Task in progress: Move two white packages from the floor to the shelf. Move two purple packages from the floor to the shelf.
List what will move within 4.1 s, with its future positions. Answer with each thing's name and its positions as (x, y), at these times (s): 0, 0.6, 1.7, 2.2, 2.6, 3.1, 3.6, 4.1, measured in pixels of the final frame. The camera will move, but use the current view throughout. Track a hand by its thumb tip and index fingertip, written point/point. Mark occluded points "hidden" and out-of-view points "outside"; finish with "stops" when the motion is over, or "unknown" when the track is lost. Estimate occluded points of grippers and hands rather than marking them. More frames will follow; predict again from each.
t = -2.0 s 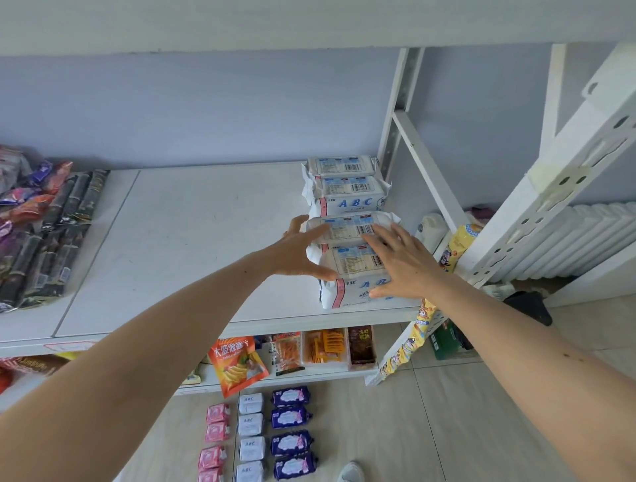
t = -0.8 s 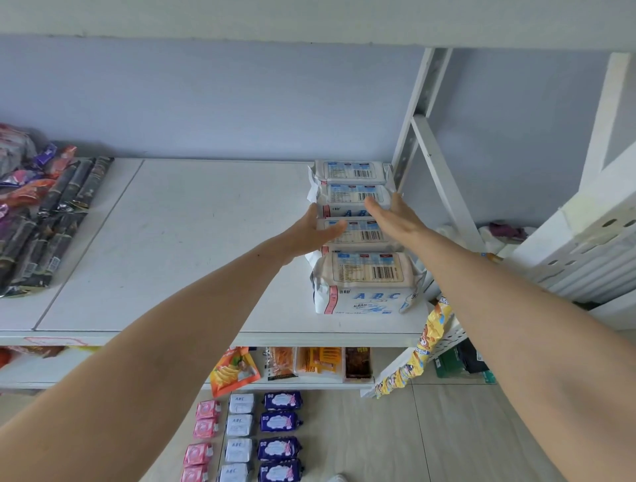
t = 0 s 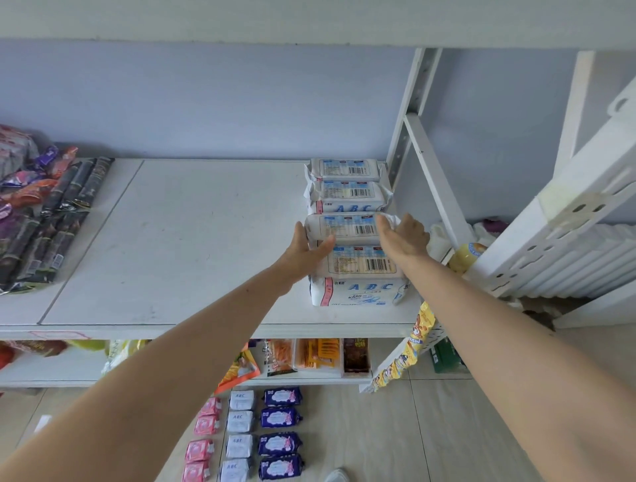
purple package: (280, 466) (280, 466) (280, 466) (280, 466) (280, 466) (280, 466) (295, 481) outside
left hand: (335, 238)/(319, 230) (337, 243)/(320, 232) (275, 287)/(268, 267) (232, 415)/(239, 404) (249, 449)/(252, 437) (266, 456)/(269, 444) (272, 457)/(277, 434) (273, 461)/(276, 438)
right hand: (381, 216)/(401, 219) (382, 221)/(402, 211) (333, 275)/(343, 258) (281, 397)/(290, 379) (284, 451)/(290, 435) outside/(287, 459) outside/(301, 471) outside/(303, 478)

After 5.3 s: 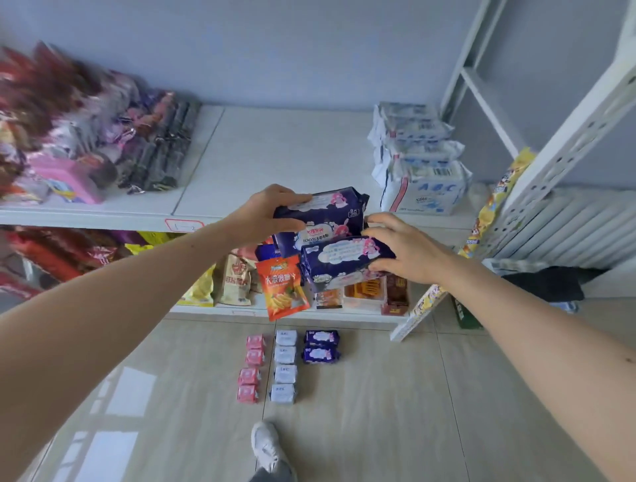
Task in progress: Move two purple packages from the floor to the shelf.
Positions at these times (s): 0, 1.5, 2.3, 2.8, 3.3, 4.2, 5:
purple package: (320, 216) (306, 169) (322, 145) (337, 125) stops
purple package: (346, 258) (333, 197) (324, 183) (335, 162) (334, 162) (346, 154) (346, 154)
left hand: (302, 224)/(308, 198) (292, 176)/(280, 148) (309, 165)/(306, 149) (321, 141)/(319, 130) (312, 143)/(306, 132) (307, 270)/(308, 266) (309, 353)/(309, 344)
right hand: (368, 265)/(361, 229) (340, 200)/(337, 167) (332, 179)/(331, 155) (344, 157)/(342, 134) (345, 164)/(345, 137) (352, 280)/(351, 277) (325, 370)/(325, 354)

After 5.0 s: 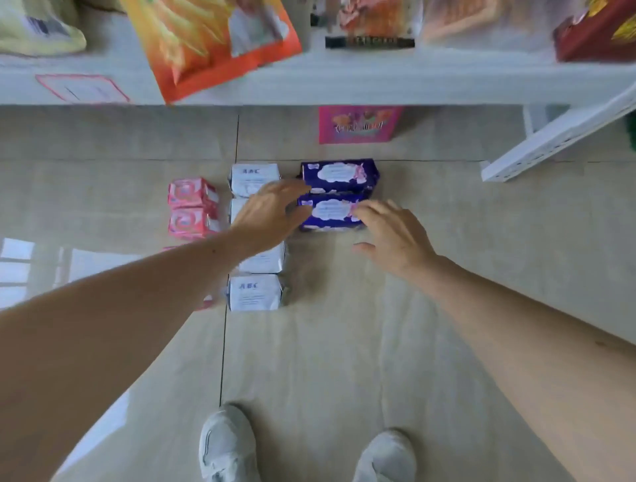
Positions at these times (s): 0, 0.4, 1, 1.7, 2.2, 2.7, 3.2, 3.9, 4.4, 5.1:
purple package: (332, 212) (333, 214) (369, 233) hidden hidden hidden hidden hidden hidden hidden
left hand: (307, 202)/(308, 182) (323, 174)/(326, 152) (325, 182)/(331, 155) unknown
right hand: (352, 242)/(352, 203) (357, 233)/(351, 198) (388, 249)/(385, 208) unknown

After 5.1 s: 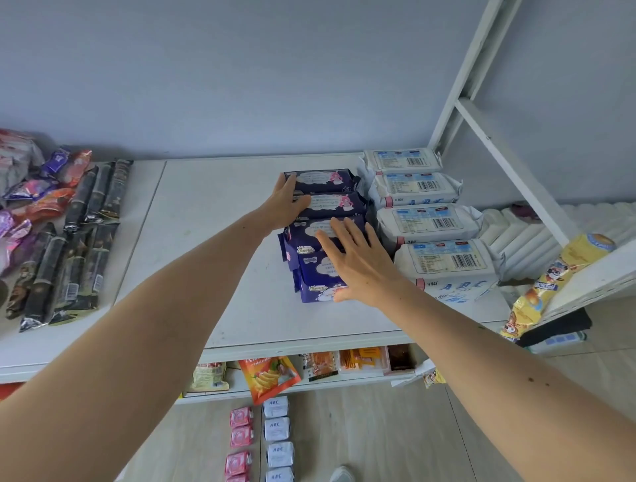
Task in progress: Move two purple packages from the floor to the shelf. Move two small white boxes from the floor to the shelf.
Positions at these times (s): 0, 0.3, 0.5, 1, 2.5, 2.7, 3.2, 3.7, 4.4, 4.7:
small white ABC box: (280, 454) (280, 454) (280, 454) (280, 454) (280, 454) (279, 458) (279, 457) (278, 467) outside outside
small white ABC box: (279, 476) (279, 476) (279, 476) (279, 476) (279, 476) (279, 476) outside outside outside outside
left hand: (310, 196)/(305, 190) (302, 199)/(295, 182) (288, 217)/(278, 193) (216, 322)/(223, 297) (269, 466)/(273, 452) (270, 467)/(272, 450) (273, 469)/(276, 448) (275, 480)/(273, 456) outside/(230, 471) outside/(209, 471)
right hand: (332, 296)/(320, 227) (332, 305)/(320, 227) (324, 315)/(314, 238) (275, 370)/(270, 336) outside outside/(299, 479) outside outside outside outside

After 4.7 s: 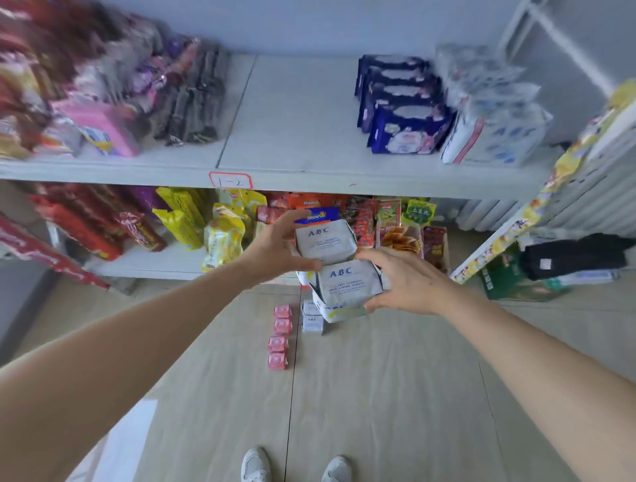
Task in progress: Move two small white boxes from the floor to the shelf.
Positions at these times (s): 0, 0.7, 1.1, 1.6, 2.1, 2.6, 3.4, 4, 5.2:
small white ABC box: (325, 242) (312, 100) (314, 98) (316, 101) (316, 90) (322, 66) (331, 64) (331, 64) hidden
small white ABC box: (349, 287) (329, 142) (326, 129) (324, 123) (320, 122) (321, 92) (326, 77) (328, 82) hidden
left hand: (322, 268)/(312, 217) (307, 120)/(301, 78) (310, 113)/(301, 79) (313, 112)/(303, 84) (318, 118)/(295, 87) (314, 90)/(317, 71) (309, 90)/(305, 80) (306, 169)/(311, 162) (300, 319)/(302, 311)
right hand: (365, 307)/(355, 254) (342, 158)/(340, 112) (337, 140)/(337, 104) (335, 146)/(332, 87) (332, 140)/(324, 91) (331, 114)/(328, 72) (339, 109)/(339, 75) (341, 181)/(342, 173) (314, 340)/(317, 319)

